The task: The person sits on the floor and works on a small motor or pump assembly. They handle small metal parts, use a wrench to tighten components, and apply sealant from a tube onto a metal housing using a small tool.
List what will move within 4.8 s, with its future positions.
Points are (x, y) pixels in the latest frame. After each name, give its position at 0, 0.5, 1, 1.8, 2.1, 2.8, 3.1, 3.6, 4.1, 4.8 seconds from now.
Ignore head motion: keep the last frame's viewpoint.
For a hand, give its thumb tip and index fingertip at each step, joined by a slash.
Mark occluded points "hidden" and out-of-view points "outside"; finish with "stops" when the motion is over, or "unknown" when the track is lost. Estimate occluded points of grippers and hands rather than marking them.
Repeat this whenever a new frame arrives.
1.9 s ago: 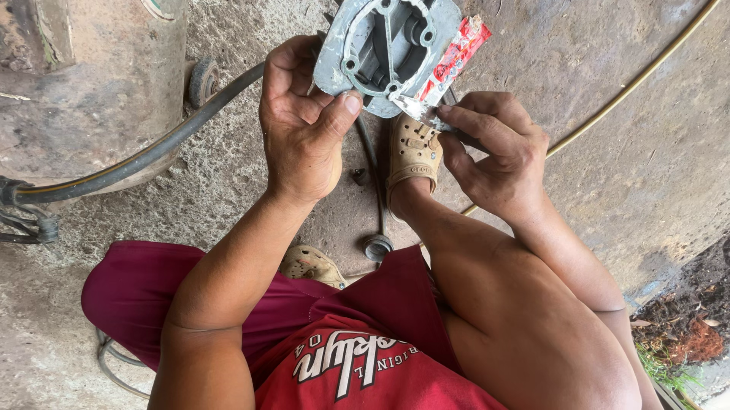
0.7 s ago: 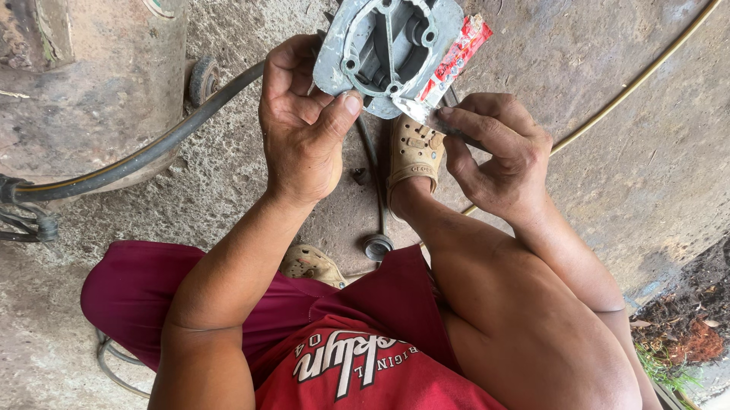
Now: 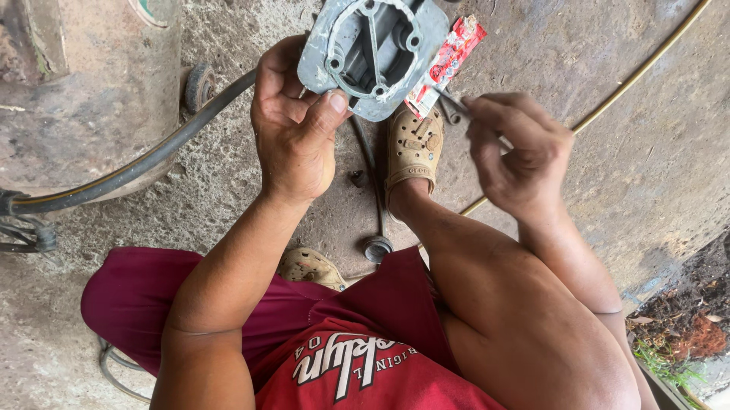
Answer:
gray metal pump housing: (374, 48) (381, 59) (383, 61) (387, 66) (387, 66) (392, 74) (392, 74) (389, 77) (393, 77) (364, 27)
small flat metal blade tool: (468, 114) (471, 93) (475, 94) (473, 105) (476, 102) (479, 91) (481, 94) (486, 94) (486, 93) (482, 89)
left hand: (338, 101)/(310, 49) (340, 107)/(319, 53) (341, 108)/(321, 53) (343, 111)/(323, 57) (344, 111)/(326, 55) (348, 113)/(331, 60) (348, 115)/(333, 61) (346, 114)/(332, 62) (347, 114)/(335, 62) (350, 33)/(330, 1)
right hand: (480, 118)/(465, 108) (482, 110)/(478, 92) (483, 113)/(487, 93) (479, 115)/(482, 98) (486, 109)/(484, 92) (484, 105)/(487, 86) (490, 105)/(489, 89) (497, 105)/(496, 90) (496, 103)/(494, 84) (486, 92)/(481, 80)

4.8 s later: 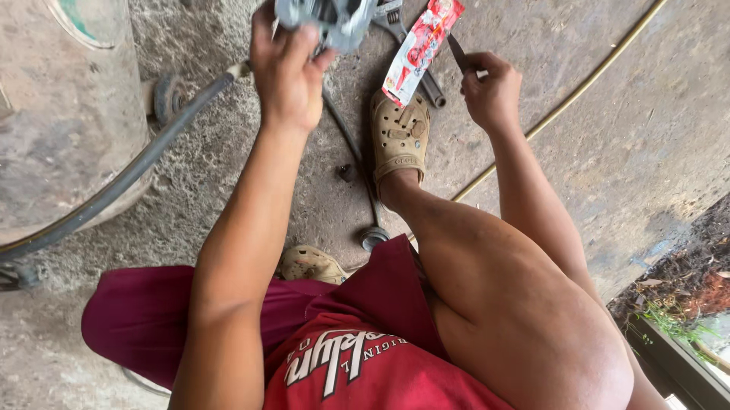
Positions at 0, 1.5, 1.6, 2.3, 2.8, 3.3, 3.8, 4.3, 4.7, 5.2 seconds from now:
gray metal pump housing: (326, 16) (389, 31) (398, 44) (413, 96) (399, 114) (361, 46) (369, 57) (371, 62) (373, 63) (368, 61)
small flat metal blade tool: (465, 65) (496, 46) (490, 46) (489, 58) (460, 57) (464, 101) (457, 90) (464, 88) (465, 87) (462, 103)
left hand: (311, 25)/outside (376, 60)/(361, 24) (379, 79)/(365, 38) (337, 96)/(363, 98) (351, 104)/(366, 25) (295, 67)/(293, 11) (296, 85)/(309, 24) (299, 88)/(310, 35) (299, 93)/(289, 17) (294, 85)/(303, 26)
right hand: (469, 67)/(463, 55) (478, 45)/(472, 24) (482, 38)/(470, 6) (472, 72)/(448, 50) (435, 60)/(416, 52) (469, 109)/(466, 99) (471, 108)/(460, 91) (478, 107)/(469, 89) (484, 108)/(467, 93) (476, 115)/(461, 100)

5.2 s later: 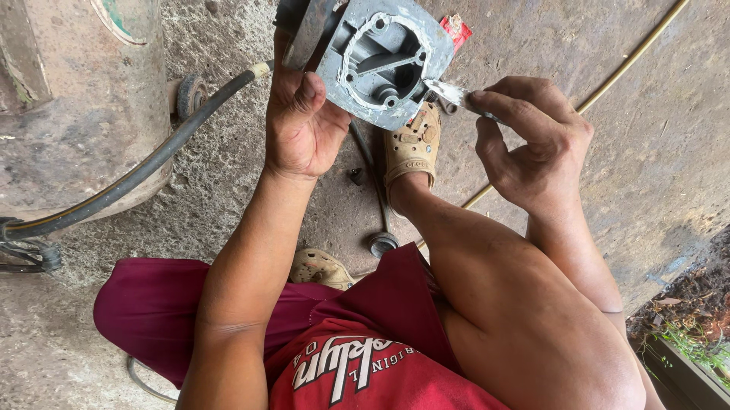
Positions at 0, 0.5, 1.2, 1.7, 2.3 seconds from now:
small flat metal blade tool: (476, 104) (471, 103) (471, 101) (460, 112) (458, 114)
left hand: (313, 83)/(324, 29) (312, 85)/(309, 22) stops
right hand: (490, 116)/(475, 100) (484, 115)/(470, 103) (487, 117)/(470, 102) (471, 121)/(464, 110) (473, 124)/(458, 112)

